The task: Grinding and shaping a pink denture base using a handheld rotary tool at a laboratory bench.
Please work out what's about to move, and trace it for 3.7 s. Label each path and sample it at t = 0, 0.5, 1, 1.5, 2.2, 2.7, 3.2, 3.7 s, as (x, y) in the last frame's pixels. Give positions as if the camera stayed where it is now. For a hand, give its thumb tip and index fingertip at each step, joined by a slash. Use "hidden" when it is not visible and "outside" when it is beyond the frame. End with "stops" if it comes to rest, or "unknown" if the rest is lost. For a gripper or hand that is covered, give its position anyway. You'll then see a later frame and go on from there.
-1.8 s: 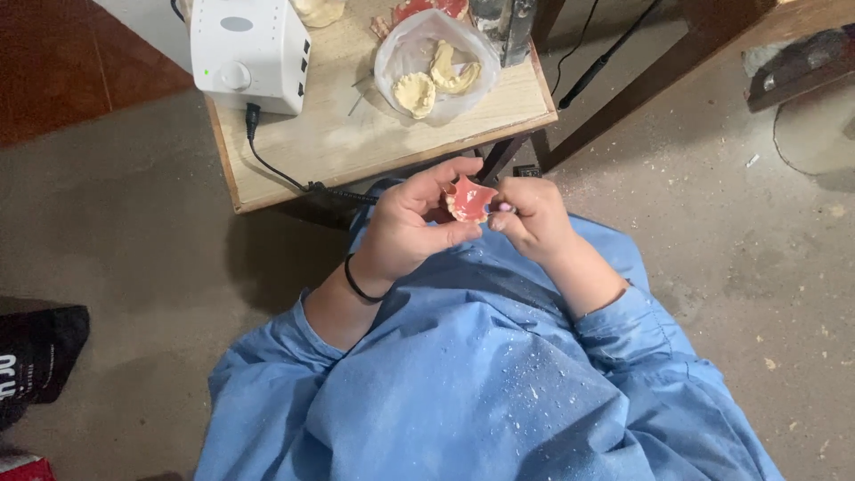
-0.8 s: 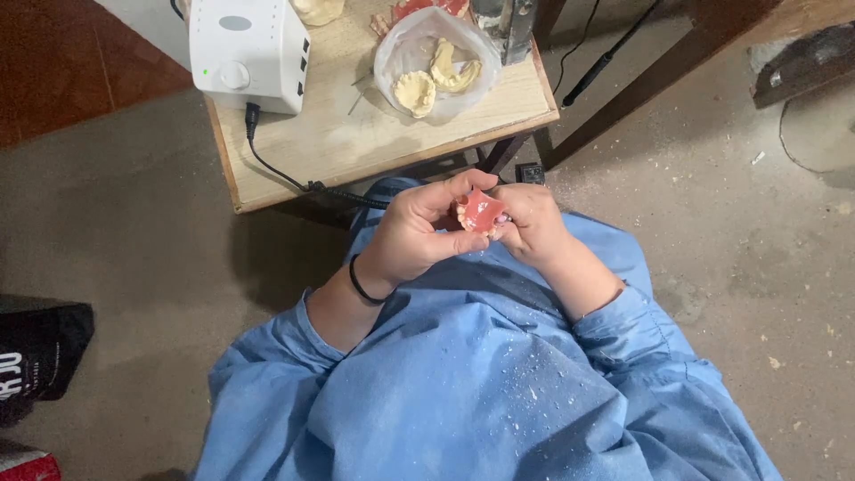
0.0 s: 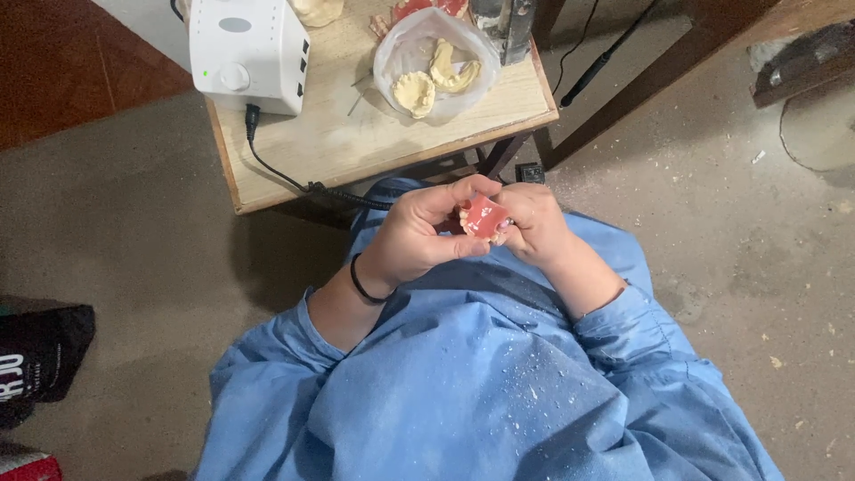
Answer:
pink denture with teeth: (484, 219) (485, 221) (476, 214) (471, 213) (345, 139) (328, 144) stops
corded rotary handpiece: (510, 223) (510, 223) (517, 213) (514, 223) (521, 198) (504, 193) (448, 162) (326, 94)
left hand: (486, 246)/(491, 188) (486, 248)/(491, 189) (482, 240)/(492, 179) (470, 216)/(476, 185) (354, 135)/(350, 119) (295, 83)/(264, 15) (332, 112)/(327, 74) (335, 138)/(330, 140)
right hand: (491, 237)/(495, 225) (493, 241)/(495, 224) (504, 234)/(499, 215) (479, 232)/(491, 222) (504, 180)/(501, 193) (488, 171)/(493, 183) (450, 145)/(446, 122) (325, 70)/(330, 54)

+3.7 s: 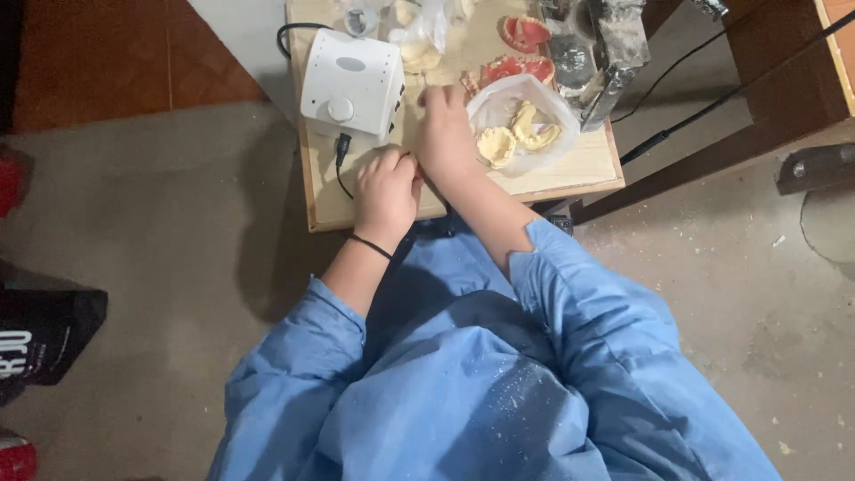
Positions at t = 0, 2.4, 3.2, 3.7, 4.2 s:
pink denture with teeth: (445, 192) (445, 192) (445, 192) (445, 192) (399, 175)
corded rotary handpiece: (430, 140) (447, 173) stops
left hand: (415, 176)/(411, 177) (466, 180)/(475, 166) (557, 245)/(549, 245) (441, 192)/(436, 197) (399, 174)/(397, 176)

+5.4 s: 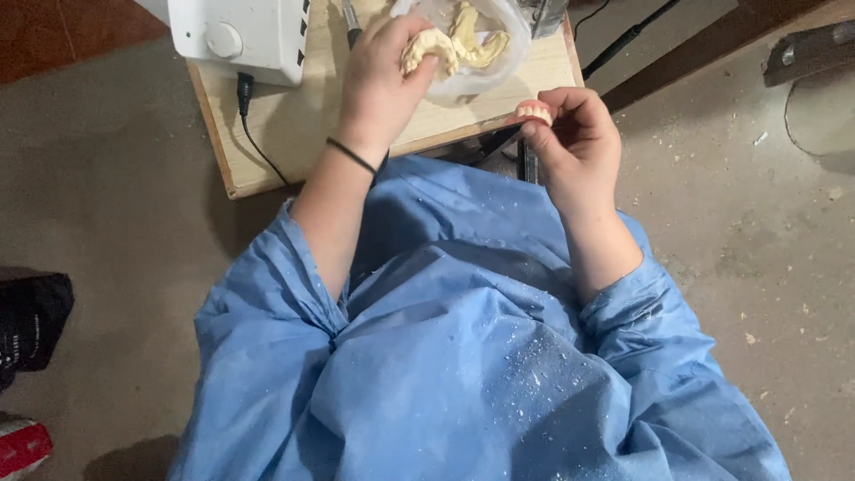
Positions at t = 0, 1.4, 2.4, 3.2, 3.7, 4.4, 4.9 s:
pink denture with teeth: (533, 112) (491, 99) (515, 118) (542, 184) (554, 235) (571, 283) (569, 285)
yellow plaster dental cast: (429, 51) (425, 102) (446, 105) (510, 185) (527, 204) (558, 243) (557, 242)
left hand: (436, 58)/(430, 37) (389, 149)/(443, 47) (455, 116)/(451, 90) (524, 198)/(539, 147) (548, 232)/(552, 191) (568, 295)/(562, 239) (570, 290)/(560, 243)
right hand: (525, 121)/(543, 106) (667, 151)/(615, 71) (501, 123)/(518, 109) (534, 173)/(544, 160) (546, 212)/(553, 196) (576, 286)/(573, 224) (577, 284)/(573, 228)

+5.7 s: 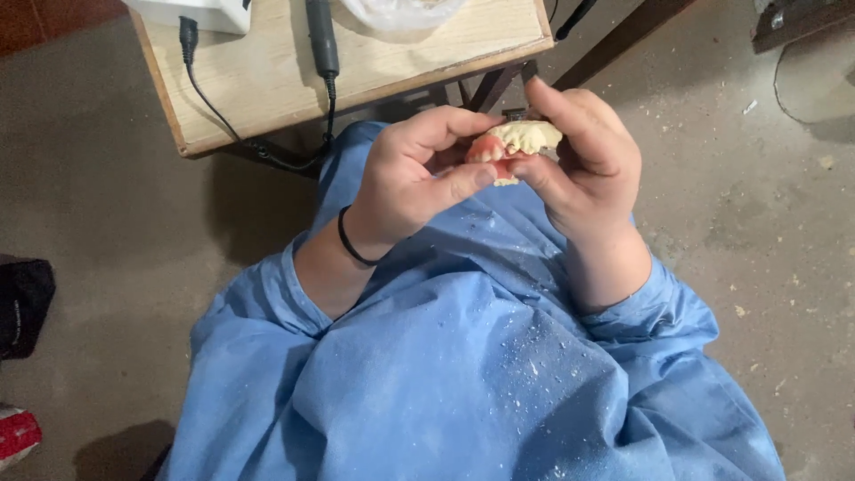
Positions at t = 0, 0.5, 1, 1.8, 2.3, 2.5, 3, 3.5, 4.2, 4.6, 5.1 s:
pink denture with teeth: (490, 155) (491, 162) (490, 159) (497, 157) (493, 160) (491, 163) (491, 166) (466, 161) (403, 104) (357, 82) (338, 67)
yellow plaster dental cast: (525, 139) (526, 140) (523, 140) (524, 143) (524, 145) (524, 145) (523, 147) (498, 140) (399, 89) (341, 58) (300, 28)
left hand: (497, 174)/(501, 125) (501, 190)/(488, 137) (499, 187)/(484, 141) (489, 169)/(489, 142) (491, 185)/(485, 141) (491, 189)/(484, 142) (493, 197)/(481, 144) (487, 169)/(470, 136) (406, 103)/(403, 70) (367, 85)/(354, 53) (349, 70)/(331, 40)
right hand: (514, 165)/(536, 90) (528, 164)/(528, 110) (527, 155)/(525, 113) (521, 143)/(523, 104) (524, 154)/(523, 106) (525, 158)/(525, 105) (527, 161)/(524, 111) (508, 166)/(505, 117) (439, 76)/(402, 102) (383, 41)/(352, 72) (348, 5)/(337, 66)

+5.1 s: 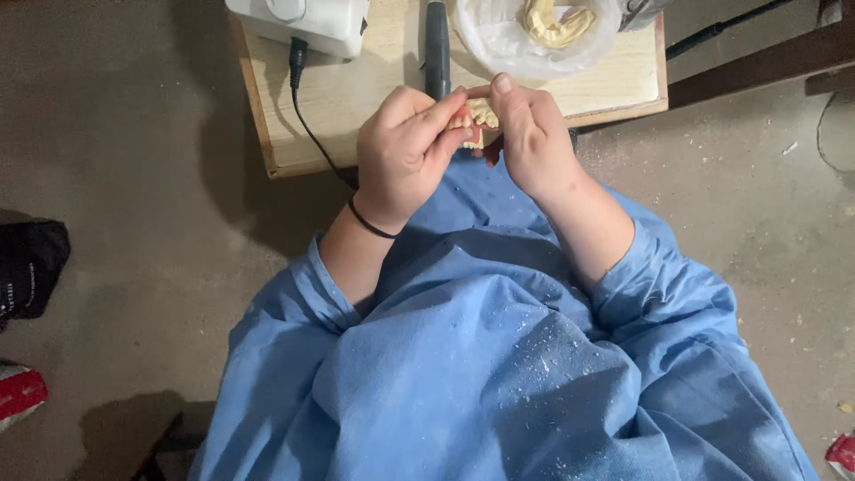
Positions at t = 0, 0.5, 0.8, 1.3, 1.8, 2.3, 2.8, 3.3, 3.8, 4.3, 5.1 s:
pink denture with teeth: (464, 122) (475, 102) (469, 115) (477, 124) (402, 80) (369, 54) (400, 61) (430, 68) (510, 170) (559, 220) (573, 229)
corded rotary handpiece: (437, 48) (437, 48) (437, 48) (437, 48) (437, 48) (437, 48) (470, 47) (588, 137) (586, 185) (585, 210) (584, 223)
yellow plaster dental cast: (482, 119) (492, 111) (490, 137) (496, 138) (542, 46) (537, 54) (531, 61) stops
left hand: (469, 121)/(463, 94) (480, 103)/(483, 82) (486, 119)/(486, 106) (496, 117)/(488, 110) (416, 70)/(402, 74) (364, 49)/(360, 59) (366, 42)/(369, 57) (436, 69)/(419, 56) (526, 177)/(532, 147) (581, 224)/(604, 215) (579, 236)/(617, 229)
right hand: (501, 71)/(458, 116) (511, 65)/(471, 122) (497, 79)/(466, 143) (505, 77)/(503, 145) (538, 8)/(530, 17) (470, 35)/(469, 8) (465, 49)/outside (602, 116)/(578, 116) (568, 198)/(569, 195) (573, 242)/(544, 190) (574, 256)/(544, 209)

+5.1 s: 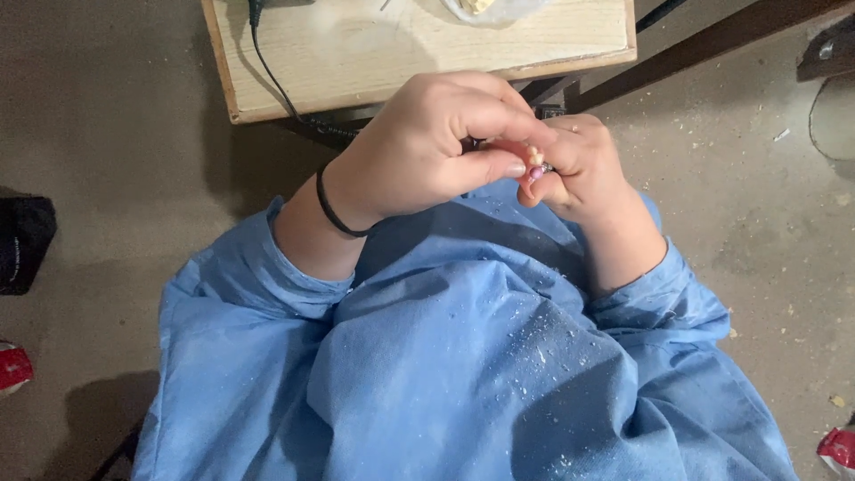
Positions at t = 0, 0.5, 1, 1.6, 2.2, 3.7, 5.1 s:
left hand: (525, 160)/(559, 146) (523, 162)/(551, 149) (521, 163)/(552, 153) (530, 153)/(542, 141) (532, 165)/(547, 154) (502, 135)/(525, 125) (496, 130)/(515, 129)
right hand: (531, 196)/(507, 156) (525, 194)/(512, 167) (521, 193)/(507, 161) (542, 183)/(549, 166) (541, 200)/(531, 168) (524, 177)/(550, 157) (509, 170)/(556, 167)

